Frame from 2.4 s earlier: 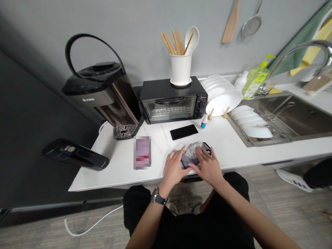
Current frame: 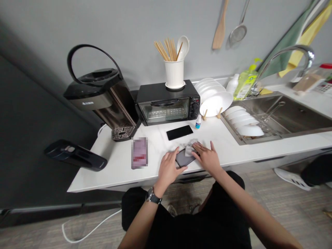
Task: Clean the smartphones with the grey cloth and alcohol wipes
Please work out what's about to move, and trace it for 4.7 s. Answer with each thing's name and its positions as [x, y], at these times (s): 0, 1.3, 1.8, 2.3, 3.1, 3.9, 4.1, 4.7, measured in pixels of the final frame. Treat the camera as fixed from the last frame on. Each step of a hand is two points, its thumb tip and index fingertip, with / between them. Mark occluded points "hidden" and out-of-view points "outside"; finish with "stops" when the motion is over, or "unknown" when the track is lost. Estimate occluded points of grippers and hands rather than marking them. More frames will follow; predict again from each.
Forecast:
grey cloth: [191, 148] [189, 152] [181, 159] [195, 149] [181, 159] [193, 148] [183, 160] [188, 156]
right hand: [187, 159]/[188, 150] [186, 164]/[186, 152] [183, 168]/[182, 157] [189, 161]/[189, 152] [181, 166]/[180, 157] [187, 163]/[188, 152] [187, 165]/[186, 155] [195, 160]/[189, 156]

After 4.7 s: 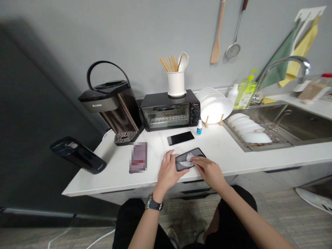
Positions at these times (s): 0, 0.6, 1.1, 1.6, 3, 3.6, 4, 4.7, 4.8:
grey cloth: [189, 161] [183, 157] [186, 156] [186, 155] [194, 151] [194, 152] [176, 166] [189, 155] [195, 150]
left hand: [187, 170]/[180, 155] [182, 161]/[185, 160] [181, 161]/[184, 162] [181, 160]/[185, 161] [180, 160]/[183, 162] [182, 160]/[184, 160] [178, 165]/[182, 166] [180, 161]/[184, 162] [182, 160]/[184, 160]
right hand: [196, 165]/[190, 161] [189, 159]/[183, 155] [190, 164]/[188, 150] [190, 165]/[186, 151] [197, 155]/[193, 146] [197, 156]/[192, 146] [184, 171]/[175, 157] [194, 159]/[188, 148] [197, 155]/[193, 144]

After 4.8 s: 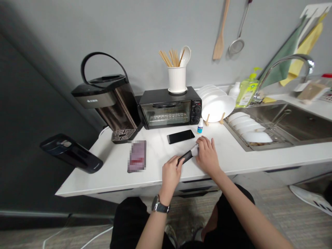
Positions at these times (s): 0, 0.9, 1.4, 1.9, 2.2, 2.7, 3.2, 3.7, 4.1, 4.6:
grey cloth: [196, 149] [175, 166] [176, 164] [186, 153] [186, 156] [180, 159] [177, 164] [177, 163] [187, 153] [195, 150]
left hand: [183, 159]/[185, 160] [176, 164]/[182, 160] [178, 162]/[183, 160] [180, 159]/[184, 160] [179, 161]/[183, 162] [178, 161]/[183, 162] [177, 162]/[183, 161] [177, 162]/[184, 161] [182, 160]/[185, 160] [184, 159]/[186, 160]
right hand: [198, 154]/[194, 144] [181, 170]/[172, 159] [182, 168]/[175, 156] [188, 159]/[184, 149] [194, 157]/[187, 148] [188, 161]/[182, 151] [183, 168]/[176, 154] [182, 167]/[176, 156] [190, 159]/[186, 150] [196, 155]/[193, 146]

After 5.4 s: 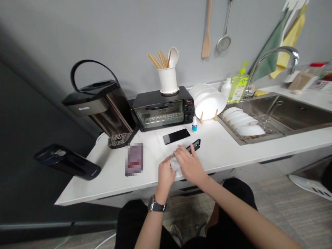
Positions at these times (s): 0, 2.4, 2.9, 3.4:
grey smartphone with black-edged case: [187, 150] [182, 145] [183, 146] [179, 148]
grey cloth: [176, 163] [185, 141] [183, 139] [179, 144]
left hand: [175, 161]/[178, 163] [182, 148]/[182, 154] [183, 148]/[182, 155] [182, 149]/[182, 157]
right hand: [183, 161]/[175, 152] [188, 138]/[181, 135] [184, 138]/[182, 143] [182, 142]/[175, 140]

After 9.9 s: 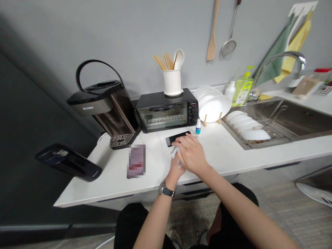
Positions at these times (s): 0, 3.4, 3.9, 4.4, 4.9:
grey cloth: [176, 154] [197, 146] [206, 143] [203, 145] [187, 154]
left hand: [187, 156]/[187, 152] [193, 156]/[194, 155] [194, 155]/[195, 155] [192, 156]/[194, 156] [188, 157]/[190, 160]
right hand: [175, 150]/[170, 149] [197, 148]/[192, 149] [206, 142]/[201, 142] [203, 145]/[198, 143] [189, 152]/[184, 147]

